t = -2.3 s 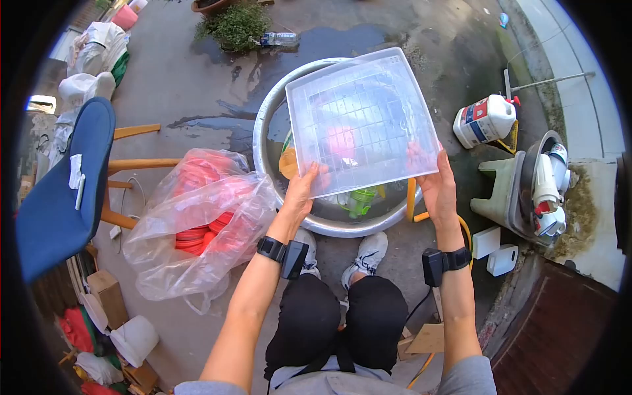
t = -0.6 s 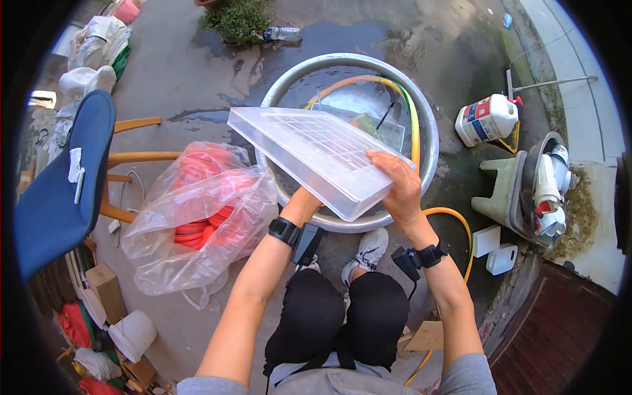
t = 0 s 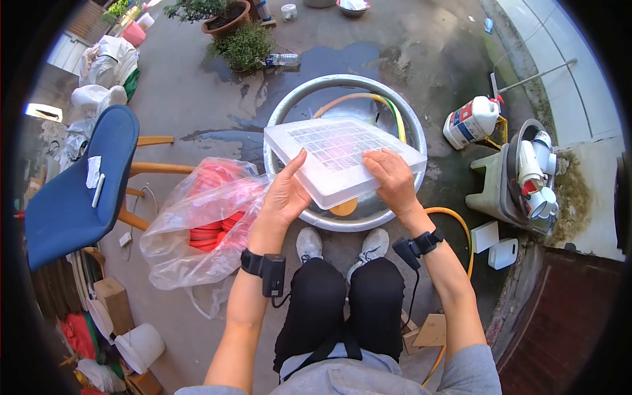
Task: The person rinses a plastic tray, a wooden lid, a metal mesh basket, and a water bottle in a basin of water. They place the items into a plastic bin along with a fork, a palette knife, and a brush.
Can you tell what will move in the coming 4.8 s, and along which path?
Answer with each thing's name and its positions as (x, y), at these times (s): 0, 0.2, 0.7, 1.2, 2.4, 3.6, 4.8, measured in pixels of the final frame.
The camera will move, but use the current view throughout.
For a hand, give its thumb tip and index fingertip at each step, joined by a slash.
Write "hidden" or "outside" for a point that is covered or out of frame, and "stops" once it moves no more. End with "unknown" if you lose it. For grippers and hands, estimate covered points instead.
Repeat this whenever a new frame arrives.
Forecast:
clear plastic tray: (341, 156) (345, 153) (361, 135) (412, 151) (467, 173) (476, 181) (472, 182)
round wooden lid: (343, 205) (343, 205) (343, 205) (343, 205) (343, 205) (343, 205) (396, 153)
left hand: (297, 150)/(312, 146) (317, 168)/(322, 156) (343, 152)/(345, 140) (404, 151)/(400, 137) (414, 169)/(414, 170) (372, 164)/(368, 159) (331, 183)/(332, 182)
right hand: (378, 170)/(367, 161) (383, 173)/(375, 164) (434, 174)/(431, 154) (487, 207)/(489, 196) (490, 219)/(497, 210) (489, 221)/(497, 217) (391, 163)/(401, 146)

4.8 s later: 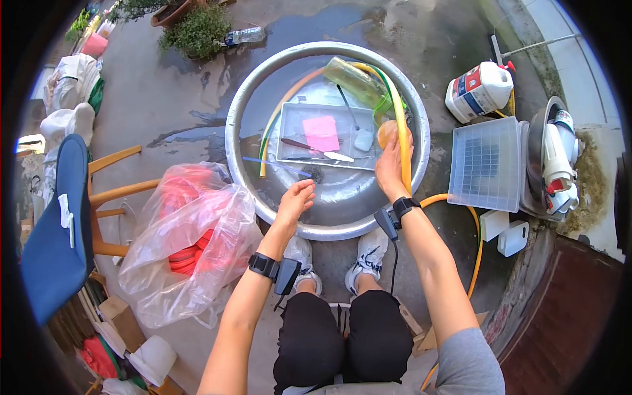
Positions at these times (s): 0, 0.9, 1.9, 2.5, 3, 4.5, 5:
clear plastic tray: (486, 164) (486, 164) (486, 164) (486, 164) (486, 164) (482, 157) (457, 160)
round wooden lid: (392, 136) (334, 169) (368, 167) (333, 172) (330, 175) stops
left hand: (311, 186)/(312, 182) (328, 170)/(327, 164) (357, 195)/(357, 193) (321, 176)/(315, 180) (315, 169)/(314, 167) (320, 170)/(325, 171) (320, 169)/(325, 170)
right hand: (386, 149)/(398, 127) (345, 162)/(339, 166) (373, 173)/(375, 159) (343, 173)/(346, 155) (330, 177)/(341, 158) (494, 190)/(495, 189) (474, 185)/(472, 183)

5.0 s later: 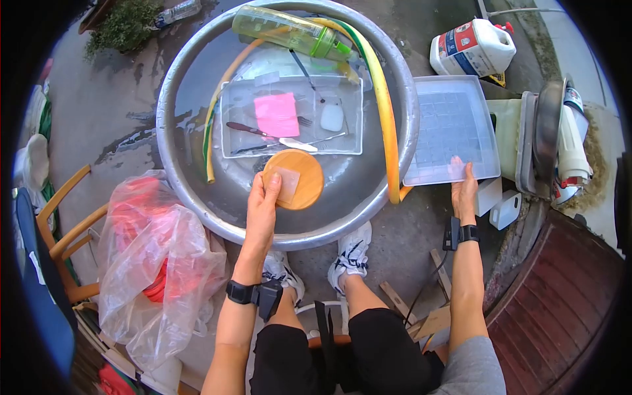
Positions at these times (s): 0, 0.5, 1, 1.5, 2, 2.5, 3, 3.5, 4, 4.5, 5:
clear plastic tray: (447, 130) (433, 128) stops
round wooden lid: (293, 179) (296, 180) (358, 190) (448, 162) (414, 149) stops
small translucent plastic square: (285, 185) (289, 184) (351, 191) hidden hidden hidden hidden hidden hidden hidden hidden
white metal mesh basket: (292, 116) (292, 116) (292, 116) (292, 116) (292, 116) (292, 116) (293, 115) (292, 119) (294, 129) (296, 142) (300, 145)
palette knife with dark handle: (271, 136) (271, 136) (271, 136) (271, 136) (271, 136) (271, 136) (271, 136) (271, 136) (271, 136) (271, 136) (292, 144)
left hand: (274, 173)/(282, 170) (279, 174)/(286, 171) (334, 185)/(337, 169) (293, 198)/(292, 189) (281, 183)/(274, 166) (286, 176)/(278, 154) (280, 178)/(280, 160) (286, 174)/(285, 164) (302, 179)/(300, 166) (319, 188)/(317, 170) (265, 170)/(257, 156)
right hand: (469, 163)/(466, 158) (451, 166)/(445, 169) (379, 228)/(404, 164) (454, 162)/(453, 158) (454, 166)/(463, 150) (318, 172)/(320, 153) (329, 176)/(333, 161) (312, 168)/(317, 174) (316, 151)/(325, 161) (320, 152)/(343, 153) (334, 160)/(337, 147)

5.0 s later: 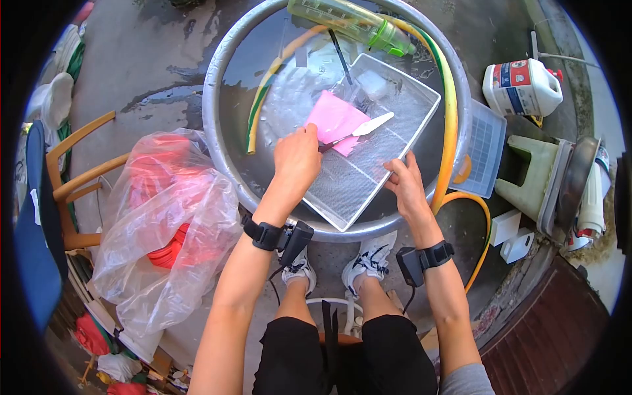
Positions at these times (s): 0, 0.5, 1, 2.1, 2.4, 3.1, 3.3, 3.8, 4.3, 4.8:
palette knife with dark handle: (348, 135) (342, 138) (317, 116) (280, 93) (287, 93) (318, 89) (290, 103) (319, 113) (314, 110) (322, 115)
clear plastic bag with pink note: (338, 121) (338, 121) (330, 126) (310, 121) (315, 122) (376, 127) (382, 137) (378, 150) (372, 153) (382, 156)
left hand: (316, 154)/(311, 139) (310, 162)/(303, 144) (300, 141)/(287, 127) (302, 132)/(287, 131) (310, 133)/(293, 137) (334, 116)/(329, 122) (309, 128)/(314, 126) (323, 132)/(337, 135) (322, 132)/(332, 138) (330, 135)/(342, 135)
right hand: (390, 161)/(391, 149) (383, 164)/(385, 148) (383, 166)/(383, 150) (376, 155)/(384, 144) (381, 149)/(420, 128) (386, 139)/(382, 123) (403, 144)/(391, 130) (404, 157)/(388, 140) (399, 162)/(385, 146) (414, 161)/(394, 146)

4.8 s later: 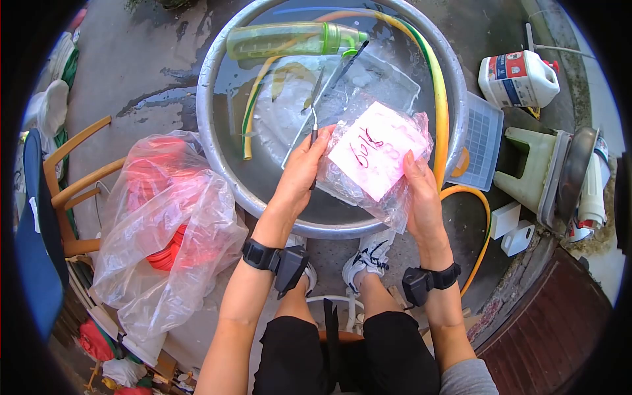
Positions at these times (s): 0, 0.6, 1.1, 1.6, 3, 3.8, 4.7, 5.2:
palette knife with dark handle: (314, 111) (318, 114) (354, 110) (351, 123) (311, 135) (311, 144) (316, 140) (311, 138)
clear plastic bag with pink note: (377, 150) (381, 151) (388, 136) (527, 152) (469, 153) stops
left hand: (325, 131)/(337, 131) (330, 137)/(340, 138) (350, 156)/(353, 147) (344, 160)/(347, 153) (309, 164)/(306, 163) (308, 170)/(306, 165) (317, 167)/(315, 162) (311, 166)/(308, 159)
right hand: (410, 154)/(390, 140) (413, 155)/(393, 140) (404, 151)/(391, 135) (541, 186)/(535, 158) (393, 192)/(404, 163) (362, 173)/(368, 168) (356, 165)/(357, 145) (479, 202)/(487, 190)

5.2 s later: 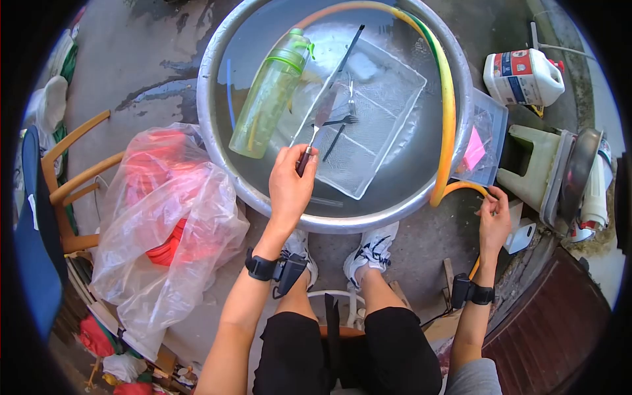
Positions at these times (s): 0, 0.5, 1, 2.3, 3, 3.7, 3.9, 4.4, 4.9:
white metal mesh basket: (359, 116) (359, 116) (359, 116) (359, 116) (358, 112) (348, 110) (343, 104) (356, 100) (373, 99)
palette knife with dark handle: (315, 130) (340, 174) (337, 179) (248, 121) (275, 119) (272, 116) (266, 119) (285, 31) outside
blue plastic straw: (230, 93) (230, 93) (230, 93) (277, 171) hidden hidden hidden hidden hidden
left hand: (314, 159)/(311, 152) (331, 196)/(330, 189) (330, 202)/(331, 193) (261, 142)/(248, 127) (287, 138)/(288, 136) (279, 143)/(281, 148) (274, 146)/(277, 152) (273, 74)/(263, 78) (345, 12)/outside
right hand: (483, 198)/(491, 187) (441, 198)/(445, 189) (383, 169)/(386, 157) (368, 162)/(377, 159) (371, 159)/(369, 154) (381, 163)/(385, 144) (382, 160)/(389, 138) (412, 169)/(423, 141) (439, 197)/(449, 156)

